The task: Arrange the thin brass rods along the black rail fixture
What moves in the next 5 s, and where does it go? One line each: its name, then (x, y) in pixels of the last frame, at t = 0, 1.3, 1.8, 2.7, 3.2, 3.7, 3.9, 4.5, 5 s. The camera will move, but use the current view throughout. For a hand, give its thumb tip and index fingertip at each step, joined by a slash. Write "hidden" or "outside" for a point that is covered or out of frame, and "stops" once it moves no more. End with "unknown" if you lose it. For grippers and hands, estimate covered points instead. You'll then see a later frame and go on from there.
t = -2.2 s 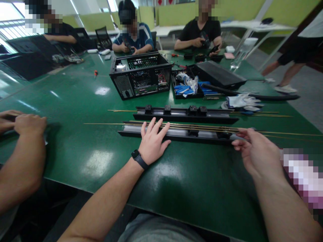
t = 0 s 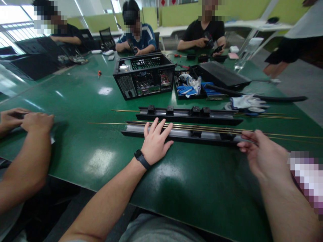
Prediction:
pink and white duster with grey handle: (305, 174) (305, 174) (304, 174) (312, 178) (312, 175) (314, 176) (313, 175) (307, 174) (307, 175)
right hand: (251, 128)/(248, 133) (249, 128)/(246, 133) (247, 126)/(244, 132) (245, 127)/(239, 134) (249, 127)/(243, 134) (249, 128)/(246, 133) (250, 128)/(247, 134) (242, 128)/(238, 133) (245, 125)/(242, 132)

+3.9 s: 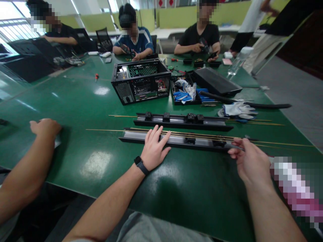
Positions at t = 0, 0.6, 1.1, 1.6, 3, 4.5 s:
right hand: (238, 135)/(236, 140) (231, 136)/(228, 140) (234, 133)/(232, 139) (233, 132)/(232, 139) (233, 134)/(230, 139) (238, 134)/(234, 139)

